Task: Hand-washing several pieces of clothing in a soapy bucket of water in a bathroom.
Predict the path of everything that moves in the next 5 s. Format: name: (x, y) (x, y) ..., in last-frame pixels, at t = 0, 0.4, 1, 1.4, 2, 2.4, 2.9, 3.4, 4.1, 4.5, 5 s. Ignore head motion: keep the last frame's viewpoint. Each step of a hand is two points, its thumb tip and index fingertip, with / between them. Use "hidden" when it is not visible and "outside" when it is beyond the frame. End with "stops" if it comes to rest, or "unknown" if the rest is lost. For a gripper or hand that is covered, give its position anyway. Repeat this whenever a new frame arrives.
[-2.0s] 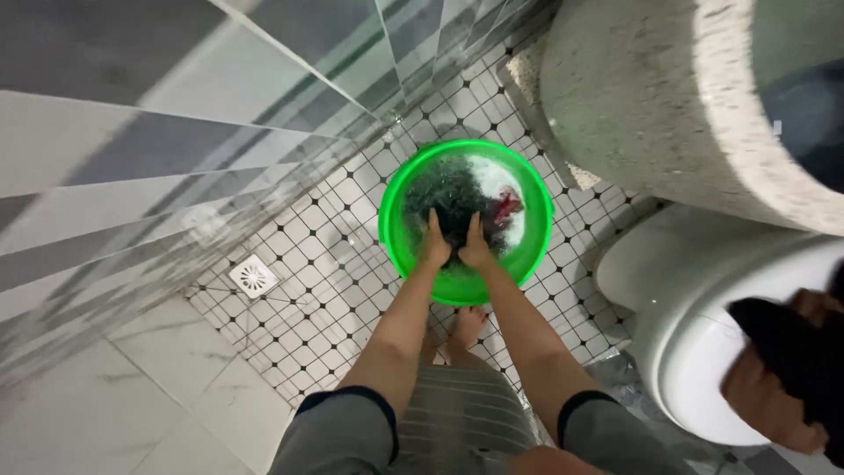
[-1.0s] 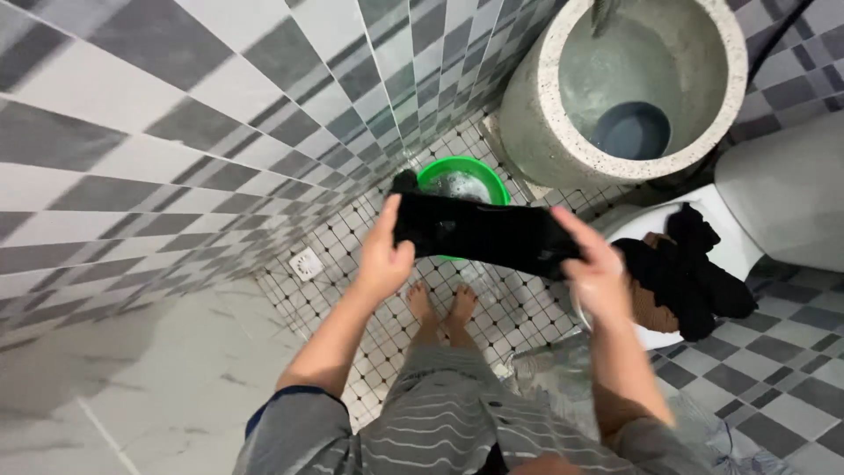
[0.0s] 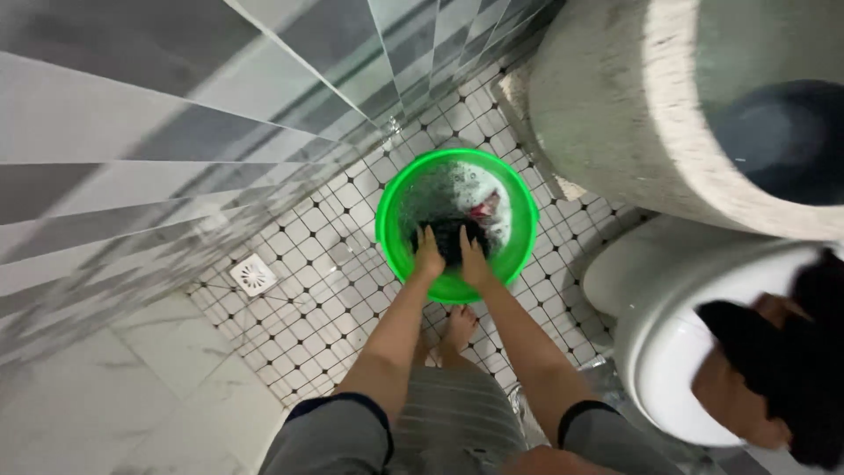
black polka-dot garment: (450, 239) (445, 230) (490, 269) outside (446, 207) (444, 219) (431, 218) (475, 233) (614, 225) (525, 176) (541, 270)
left hand: (437, 249)/(428, 214) (437, 233)/(428, 206) (396, 277)/(407, 241) outside (420, 230)/(424, 204) (452, 219)/(447, 212) (450, 261)/(455, 239) (468, 270)/(416, 194) (488, 160)/(483, 138) (565, 220)/(566, 194) (628, 405)/(671, 408)
right hand: (460, 259)/(461, 224) (456, 248)/(459, 224) (589, 294)/(564, 253) outside (477, 235)/(460, 204) (448, 240)/(441, 223) (440, 247)/(444, 239) (535, 296)/(550, 307) (752, 243)/(764, 281) (527, 173)/(512, 181) (523, 186)/(508, 227)

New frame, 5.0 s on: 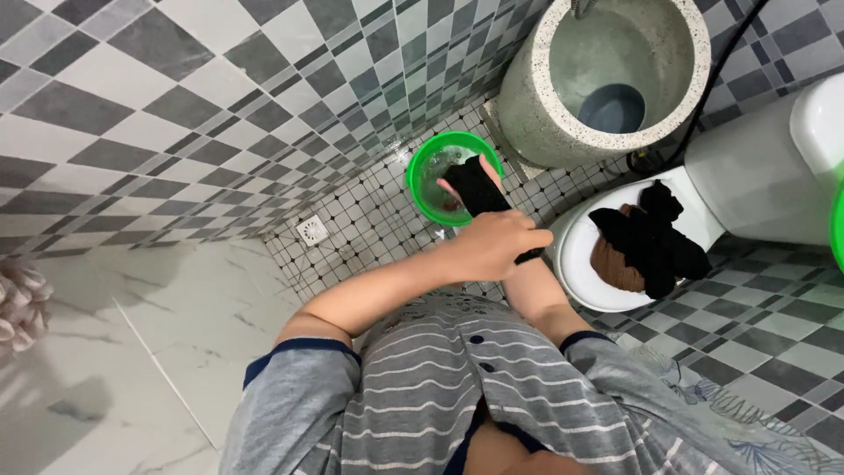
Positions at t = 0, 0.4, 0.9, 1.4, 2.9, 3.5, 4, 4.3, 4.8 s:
black polka-dot garment: (481, 193) (478, 152) (444, 187) (463, 191) (482, 184) (464, 225) (481, 179) (486, 168) (476, 171)
left hand: (520, 257)/(536, 247) (446, 117)/(444, 82) (419, 149)/(445, 143) (453, 147)/(466, 143) (515, 176)/(503, 179) (490, 206)/(484, 196) (472, 131)/(481, 153) (426, 129)/(465, 131) (444, 134)/(448, 129)
right hand: (481, 161)/(472, 184) (496, 167)/(482, 167) (473, 173)/(449, 169) (496, 199)/(466, 202) (442, 237)/(450, 229) (430, 259)/(425, 254) (518, 170)/(517, 167) (542, 156)/(523, 149) (520, 153)/(519, 167)

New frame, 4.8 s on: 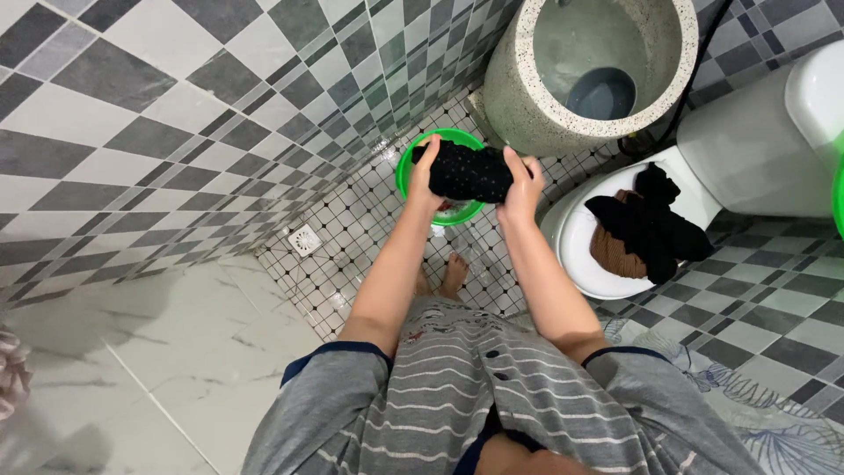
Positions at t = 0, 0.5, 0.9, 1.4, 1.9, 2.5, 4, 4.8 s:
black polka-dot garment: (468, 173) (458, 191) (466, 222) (460, 224) (564, 198) (677, 209) (642, 253) (642, 253)
red patterned garment: (448, 206) (448, 206) (448, 206) (448, 206) (448, 206) (448, 206) (448, 206) (394, 119)
left hand: (434, 137)/(437, 132) (489, 167)/(481, 181) (499, 212)/(483, 207) (486, 206)/(471, 198) (532, 157)/(539, 159) (643, 175)/(635, 175) (474, 235)/(470, 210) (435, 224)/(426, 197)
right hand: (511, 152)/(511, 166) (431, 250)/(437, 242) (429, 282)/(423, 273) (427, 274)/(425, 271) (597, 192)/(596, 201) (694, 230)/(680, 224) (554, 239)/(573, 211) (448, 226)/(446, 196)

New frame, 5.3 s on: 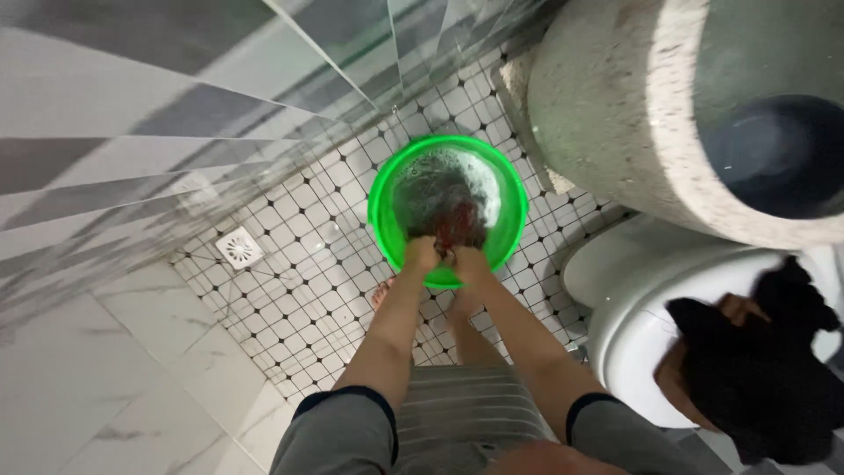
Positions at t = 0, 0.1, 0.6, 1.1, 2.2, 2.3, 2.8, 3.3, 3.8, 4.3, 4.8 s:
red patterned garment: (455, 230) (450, 237) (462, 301) (596, 400) (564, 274) (569, 294) (578, 337) (615, 310) (590, 279) (550, 299) (578, 285)
left hand: (438, 252)/(437, 241) (437, 264)/(436, 252) (446, 293)/(439, 277) (548, 334)/(496, 316) (526, 268)/(532, 230) (542, 267)/(547, 249) (526, 308)/(527, 297) (455, 251)/(442, 238) (471, 248)/(471, 245) (580, 257)/(571, 242) (586, 255)/(595, 228)
right hand: (452, 262)/(455, 260) (455, 270)/(456, 268) (478, 300)/(506, 300) (689, 469)/(736, 443) (611, 266)/(643, 232) (578, 319)/(628, 281) (633, 352)/(645, 345) (834, 443)/outside (671, 274)/(682, 260) (557, 291)/(562, 252) (609, 249)/(597, 254)

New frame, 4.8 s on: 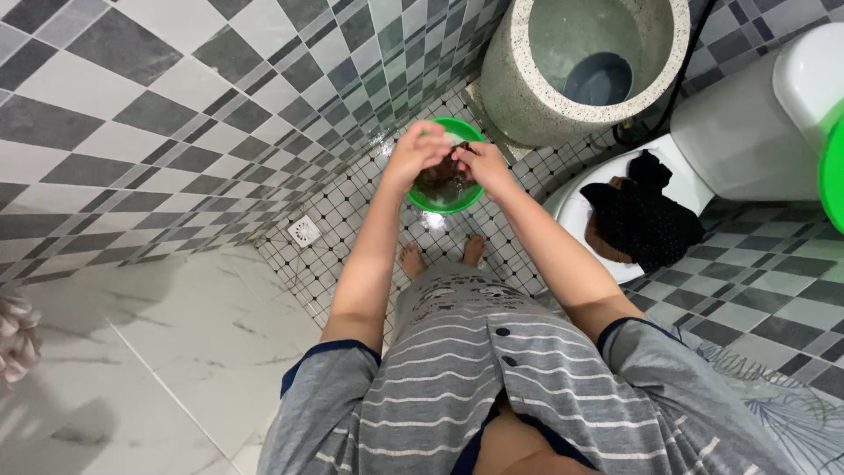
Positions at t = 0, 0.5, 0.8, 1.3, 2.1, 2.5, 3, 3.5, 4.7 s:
red patterned garment: (443, 175) (447, 176) (448, 184) (459, 192) (449, 209) (452, 215) (457, 250) (435, 225) (508, 229)
left hand: (438, 148)/(440, 131) (464, 202)/(454, 192) (421, 198)/(409, 200) (359, 183)/(368, 187) (445, 228)/(432, 198) (443, 235)/(438, 202) (454, 226)/(453, 220) (428, 240)/(424, 228) (426, 240)/(445, 155)
right hand: (459, 152)/(455, 158) (475, 145)/(464, 143) (491, 170)/(474, 160) (550, 168)/(539, 147) (466, 229)/(466, 200) (457, 237)/(461, 203) (451, 249)/(454, 239) (456, 249)/(453, 237) (678, 222)/(675, 157)

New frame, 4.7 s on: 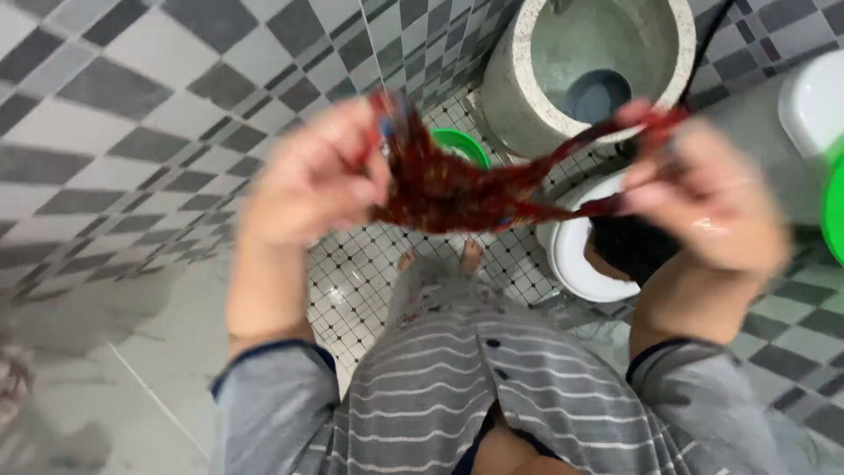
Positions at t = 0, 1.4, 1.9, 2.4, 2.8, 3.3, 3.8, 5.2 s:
red patterned garment: (455, 191) (432, 241) (418, 208) (482, 180) (477, 188) (448, 230) (462, 245) (509, 119)
left hand: (360, 194)/(384, 103) (416, 217)/(417, 221) (389, 187)/(390, 191) (392, 111)/(381, 100) (416, 176)/(437, 115) (439, 235)/(430, 211) (448, 239)/(442, 236) outside
right hand: (642, 193)/(638, 123) (447, 244)/(451, 245) (460, 204)/(454, 203) (734, 97)/(734, 90) (621, 174)/(626, 160) (460, 250)/(464, 231) (448, 258)/(456, 253) (771, 71)/(759, 43)

